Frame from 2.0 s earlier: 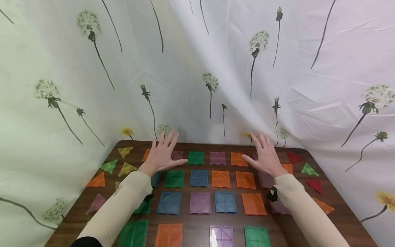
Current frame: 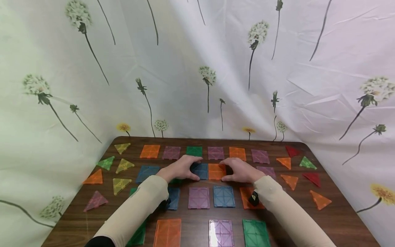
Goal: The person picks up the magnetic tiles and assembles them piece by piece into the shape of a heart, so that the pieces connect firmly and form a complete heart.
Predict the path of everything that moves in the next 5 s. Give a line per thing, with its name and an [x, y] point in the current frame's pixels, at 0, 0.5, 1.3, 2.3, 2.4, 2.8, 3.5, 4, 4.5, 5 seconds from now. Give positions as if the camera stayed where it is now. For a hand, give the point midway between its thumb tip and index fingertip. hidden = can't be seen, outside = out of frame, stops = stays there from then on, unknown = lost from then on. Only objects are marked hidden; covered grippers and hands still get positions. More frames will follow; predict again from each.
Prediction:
blue square magnetic tile: [224, 196] [224, 196] [221, 192] [219, 187] stops
purple square magnetic tile: [199, 198] [199, 198] [199, 198] [199, 198] [199, 198] [199, 198] [199, 198] [198, 196] [198, 190] [200, 187]
left hand: [194, 168] [193, 168] [193, 167] [193, 167] [193, 167] [193, 167] [193, 179] [191, 199] [190, 194] [191, 191]
right hand: [212, 171] [215, 172] [217, 193] [215, 186] stops

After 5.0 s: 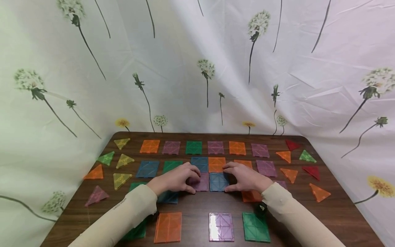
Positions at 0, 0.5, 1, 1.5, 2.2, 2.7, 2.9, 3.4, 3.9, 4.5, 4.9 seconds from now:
left hand: [191, 186] [191, 185] [186, 150] [188, 144] [184, 144] [186, 145] [189, 146] stops

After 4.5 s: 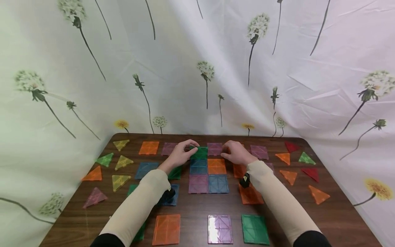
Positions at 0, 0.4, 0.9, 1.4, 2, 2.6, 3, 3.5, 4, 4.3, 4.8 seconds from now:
left hand: [191, 148] [190, 148] [190, 148] [190, 148] [190, 148] [190, 148] [190, 148] [190, 148] [188, 145] [174, 139] [166, 144]
right hand: [213, 151] [210, 146] [209, 147] [209, 144] [212, 143] [214, 146] [212, 150] stops

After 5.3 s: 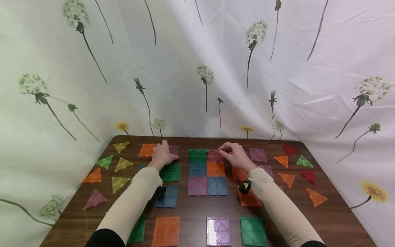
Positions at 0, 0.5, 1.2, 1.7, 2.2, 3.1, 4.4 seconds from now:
purple square magnetic tile: [173, 150] [174, 149] [174, 150] [179, 153] [185, 163] [188, 166] [188, 166]
left hand: [164, 149] [165, 146] [167, 144] [172, 146] [178, 156] [183, 157] [184, 152]
right hand: [211, 152] [211, 152] [211, 152] [211, 152] [211, 152] [211, 152] [227, 149]

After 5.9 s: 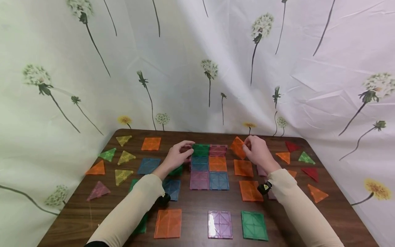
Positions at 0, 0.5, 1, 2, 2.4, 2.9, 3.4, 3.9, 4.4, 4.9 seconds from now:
orange square magnetic tile: [239, 148] [234, 156] [230, 160] stops
orange square magnetic tile: [151, 144] [151, 144] [151, 144] [151, 144] [151, 144] [152, 144] [153, 143] [153, 143] [155, 140] [154, 136]
left hand: [186, 147] [187, 147] [186, 147] [187, 147] [183, 142] [159, 137] [145, 145] [143, 143] [146, 137] [151, 133]
right hand: [235, 146] [230, 154] [223, 158] [219, 149] stops

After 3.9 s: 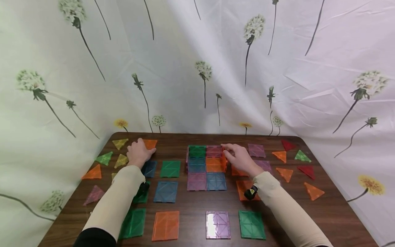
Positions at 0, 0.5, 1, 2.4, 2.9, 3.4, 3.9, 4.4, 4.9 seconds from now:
purple square magnetic tile: [187, 158] [187, 158] [187, 158] [187, 158] [187, 158] [187, 158] [187, 149] stops
orange square magnetic tile: [223, 161] [224, 162] [224, 161] [224, 161] [224, 161] [224, 161] [224, 155] stops
orange square magnetic tile: [150, 145] [151, 142] [151, 138] [182, 171] [185, 173] [186, 173] [187, 168] stops
left hand: [140, 146] [142, 140] [147, 135] [176, 172] [180, 172] [180, 165] [181, 159] stops
right hand: [214, 148] [214, 148] [214, 148] [214, 148] [214, 148] [214, 148] [213, 143] [228, 141] [245, 149]

